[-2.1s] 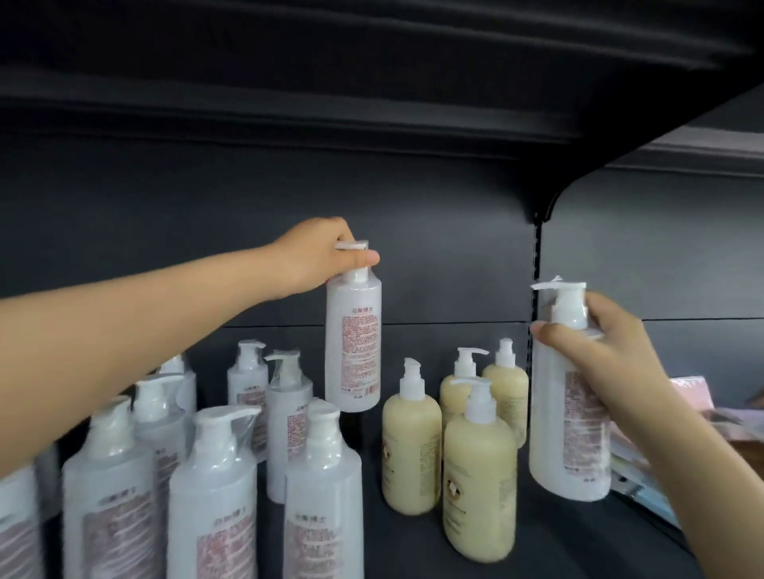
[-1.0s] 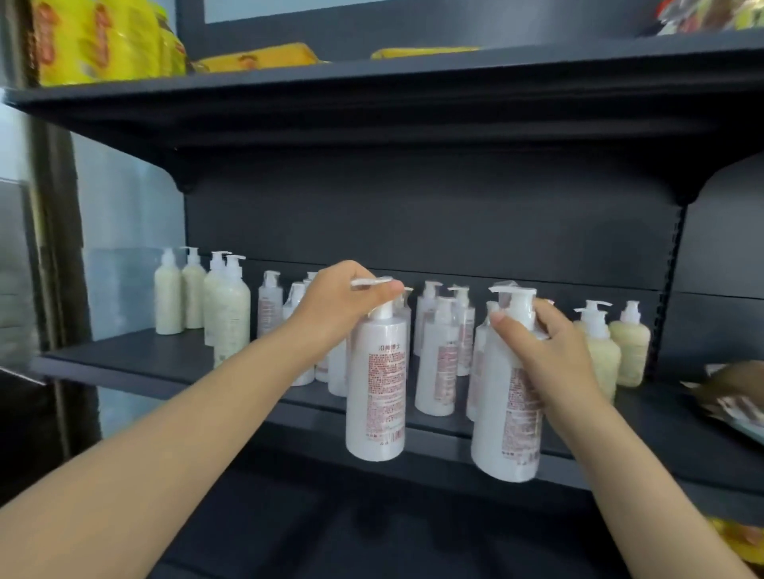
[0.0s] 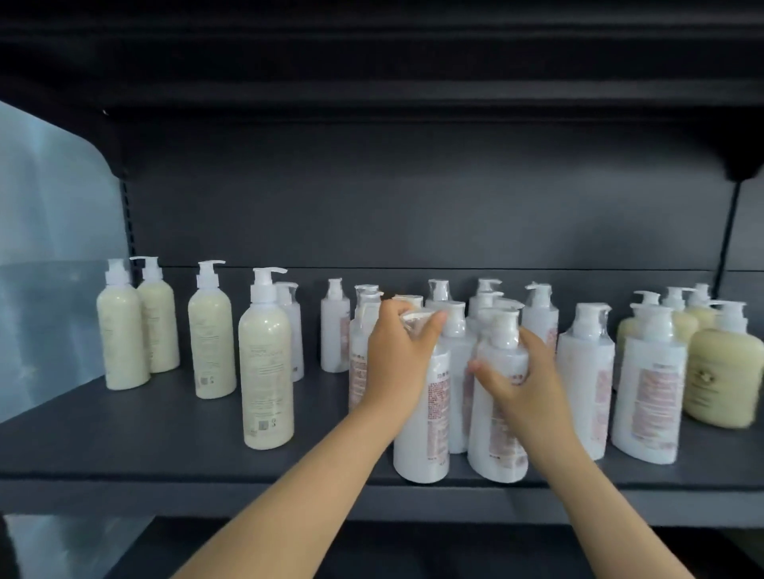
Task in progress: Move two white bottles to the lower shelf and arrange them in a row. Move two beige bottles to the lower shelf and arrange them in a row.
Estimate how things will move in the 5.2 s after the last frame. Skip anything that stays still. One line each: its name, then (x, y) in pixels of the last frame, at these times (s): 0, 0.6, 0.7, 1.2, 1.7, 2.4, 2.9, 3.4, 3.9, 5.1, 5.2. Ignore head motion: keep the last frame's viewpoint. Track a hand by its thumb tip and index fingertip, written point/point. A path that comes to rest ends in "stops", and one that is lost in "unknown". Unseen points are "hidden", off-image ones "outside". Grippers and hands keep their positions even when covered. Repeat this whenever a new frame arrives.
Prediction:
white pump bottle with red label: (424, 408) (426, 392) (426, 390) (426, 391) (433, 400) (433, 400) hidden hidden hidden hidden hidden
white pump bottle with red label: (499, 406) (523, 388) (526, 386) (530, 396) (607, 427) (607, 427) hidden hidden hidden hidden hidden
beige pump bottle: (159, 322) (159, 322) (159, 322) (159, 322) (159, 322) (159, 322) (159, 322) (159, 322) (159, 322) (139, 320) (134, 318)
beige pump bottle: (123, 334) (123, 334) (123, 334) (123, 334) (123, 334) (123, 334) (123, 334) (123, 334) (123, 334) (152, 332) (166, 329)
left hand: (442, 308)/(417, 306) (438, 321)/(427, 321) (440, 321)/(428, 319) (451, 327)/(428, 322) (431, 392)/(415, 370) (73, 488)/(50, 452) outside outside (67, 267)/(71, 262) (141, 284)/(158, 275) (138, 284)/(151, 275)
right hand: (472, 358)/(499, 324) (474, 366)/(494, 347) (473, 362)/(494, 348) (475, 370)/(492, 359) (527, 427)/(538, 420) (292, 445)/(309, 399) (65, 342)/(107, 313) (83, 319)/(116, 300) (109, 269)/(142, 250) (127, 289)/(155, 283) (142, 288)/(167, 281)

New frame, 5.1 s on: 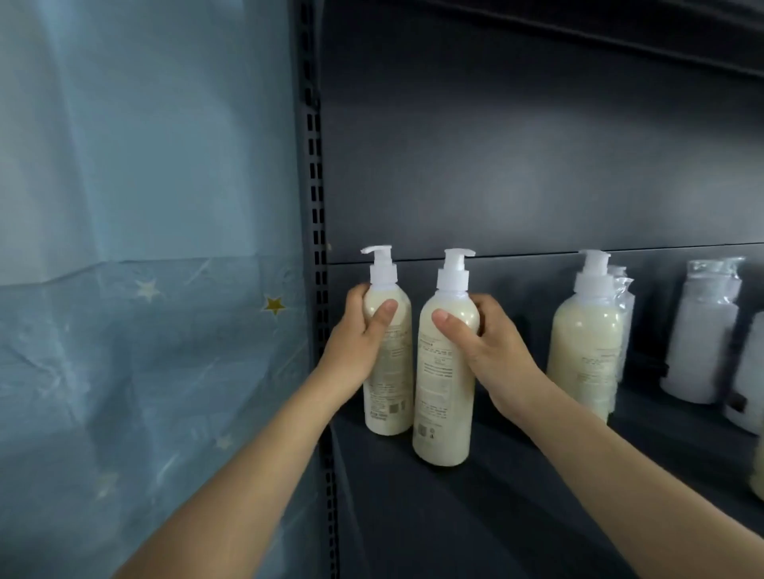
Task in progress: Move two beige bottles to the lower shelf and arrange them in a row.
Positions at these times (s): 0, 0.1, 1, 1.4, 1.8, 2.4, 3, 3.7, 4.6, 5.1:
beige pump bottle: (388, 356) (372, 354) (374, 355) (375, 356) (377, 351) (372, 351) (378, 351) (384, 350) (396, 337) (396, 337)
beige pump bottle: (445, 375) (447, 365) (429, 351) (423, 350) (420, 347) (416, 345) (420, 344) (424, 344) (432, 339) (432, 339)
left hand: (392, 296)/(379, 278) (382, 297)/(364, 278) (395, 342)/(348, 323) (372, 359)/(347, 330) (394, 353)/(350, 332) (381, 353)/(345, 333) (385, 359)/(343, 335) (387, 363)/(351, 346) (379, 384)/(346, 376) (496, 388)/(433, 379)
right hand: (432, 309)/(445, 293) (426, 303)/(447, 287) (408, 342)/(420, 319) (423, 358)/(427, 338) (416, 355)/(416, 330) (416, 356)/(413, 335) (418, 352)/(421, 328) (424, 348)/(422, 329) (437, 383)/(434, 375) (695, 438)/(655, 381)

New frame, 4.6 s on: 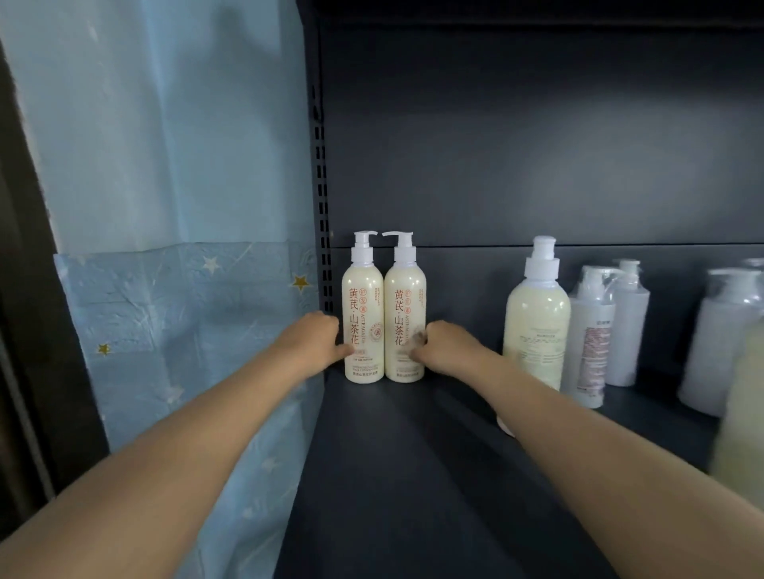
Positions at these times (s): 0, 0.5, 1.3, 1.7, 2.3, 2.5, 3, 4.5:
beige pump bottle: (535, 346) (535, 346) (535, 346) (535, 346) (535, 346) (524, 357) (470, 321) (458, 323)
beige pump bottle: (743, 418) (743, 418) (743, 418) (749, 409) (721, 401) (646, 382) (536, 333) (505, 324)
left hand: (355, 345)/(334, 338) (386, 335)/(351, 327) (678, 320)/(624, 304) (629, 335)/(575, 321) (559, 286)/(498, 278) (570, 265)/(523, 278) (507, 242)/(480, 256) (477, 252)/(464, 238)
right hand: (406, 350)/(412, 347) (541, 391)/(546, 349) outside outside (719, 320)/(727, 292) (642, 305)/(658, 282) (522, 272)/(547, 255) (495, 287)/(492, 274)

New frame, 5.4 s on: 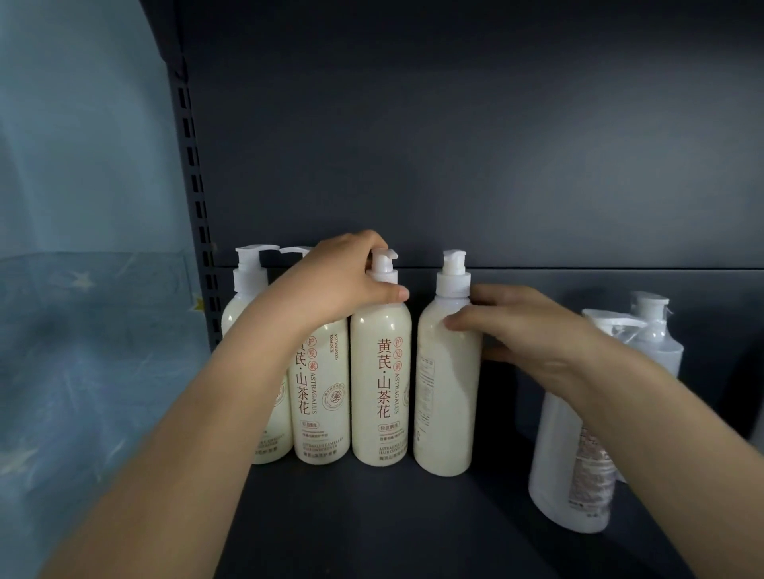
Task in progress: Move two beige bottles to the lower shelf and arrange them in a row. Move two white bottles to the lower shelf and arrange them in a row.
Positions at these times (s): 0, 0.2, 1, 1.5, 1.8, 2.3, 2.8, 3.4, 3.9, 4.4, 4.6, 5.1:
white pump bottle with red label: (653, 358) (653, 358) (653, 358) (653, 358) (653, 358) (653, 358) (653, 358) (653, 358) (653, 358) (653, 358) (653, 358) (670, 404)
left hand: (408, 290)/(398, 257) (399, 293)/(395, 255) (398, 298)/(397, 243) (401, 305)/(397, 248) (402, 305)/(397, 247) (400, 260)/(384, 212) (464, 303)/(421, 260) unknown
right hand: (441, 325)/(432, 312) (428, 323)/(438, 300) (418, 326)/(453, 293) (438, 326)/(437, 310) (440, 326)/(436, 305) (442, 332)/(462, 323) outside/(749, 334) unknown

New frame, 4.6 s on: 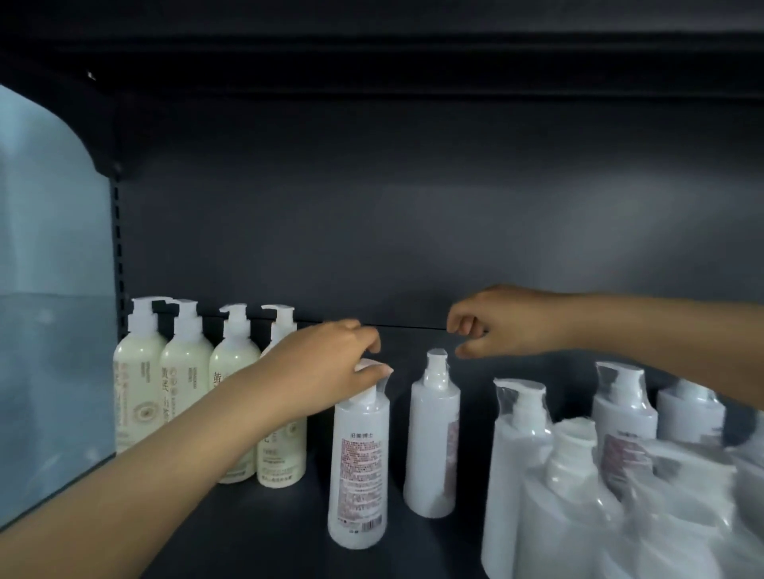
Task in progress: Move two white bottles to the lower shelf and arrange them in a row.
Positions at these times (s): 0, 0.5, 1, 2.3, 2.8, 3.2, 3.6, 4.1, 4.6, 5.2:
white pump bottle with red label: (359, 468) (362, 462) (382, 434) stops
white pump bottle with red label: (432, 444) (435, 442) (434, 437) (438, 435) (447, 438) (438, 441) (429, 436) stops
left hand: (395, 361)/(384, 346) (393, 379)/(386, 367) (397, 352)/(398, 350) (405, 361)/(395, 350) (393, 364)/(393, 351) (400, 362)/(391, 350) (397, 363)/(384, 349) (399, 362)/(384, 348) (414, 336)/(400, 330) (433, 362)/(412, 361)
right hand: (450, 352)/(444, 332) (431, 375)/(422, 367) (438, 357)/(420, 350) (426, 368)/(438, 360) (445, 372)/(440, 366) (441, 391)/(434, 377) (431, 384)/(423, 367) (435, 384)/(428, 366) (477, 361)/(479, 343) (498, 356)/(499, 340)

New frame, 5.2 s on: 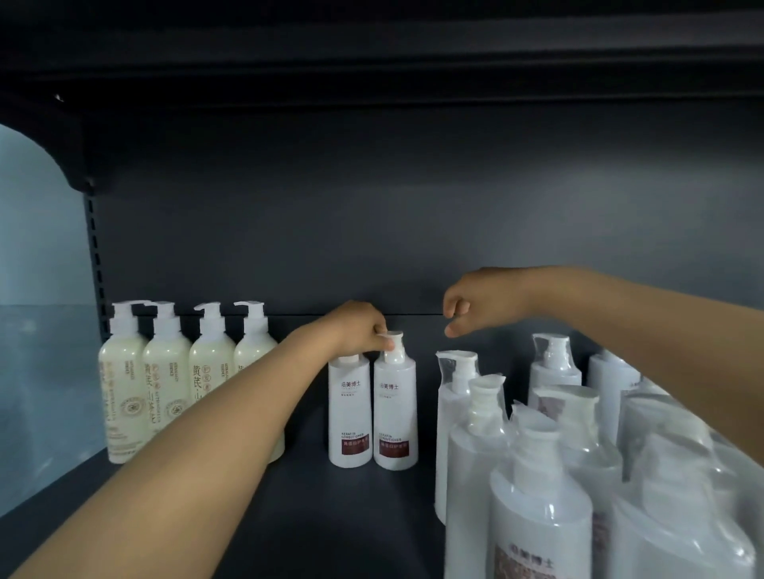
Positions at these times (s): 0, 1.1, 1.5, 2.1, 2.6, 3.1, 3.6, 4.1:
white pump bottle with red label: (452, 436) (452, 436) (452, 436) (471, 421) (440, 404) stops
white pump bottle with red label: (553, 380) (553, 380) (560, 402) (551, 409) (501, 401) (488, 396) stops
left hand: (392, 343)/(375, 344) (487, 325)/(464, 322) (489, 348)/(473, 359) (494, 367)/(453, 363) (463, 336)/(433, 335) (455, 344)/(442, 335) (462, 341)/(450, 334) (460, 332)/(443, 338)
right hand: (441, 332)/(446, 319) (588, 334)/(583, 320) (550, 349)/(567, 343) (532, 350)/(535, 350) (490, 340)/(488, 339) (485, 339)/(469, 328) (475, 339)/(485, 336) (488, 350)/(474, 337)

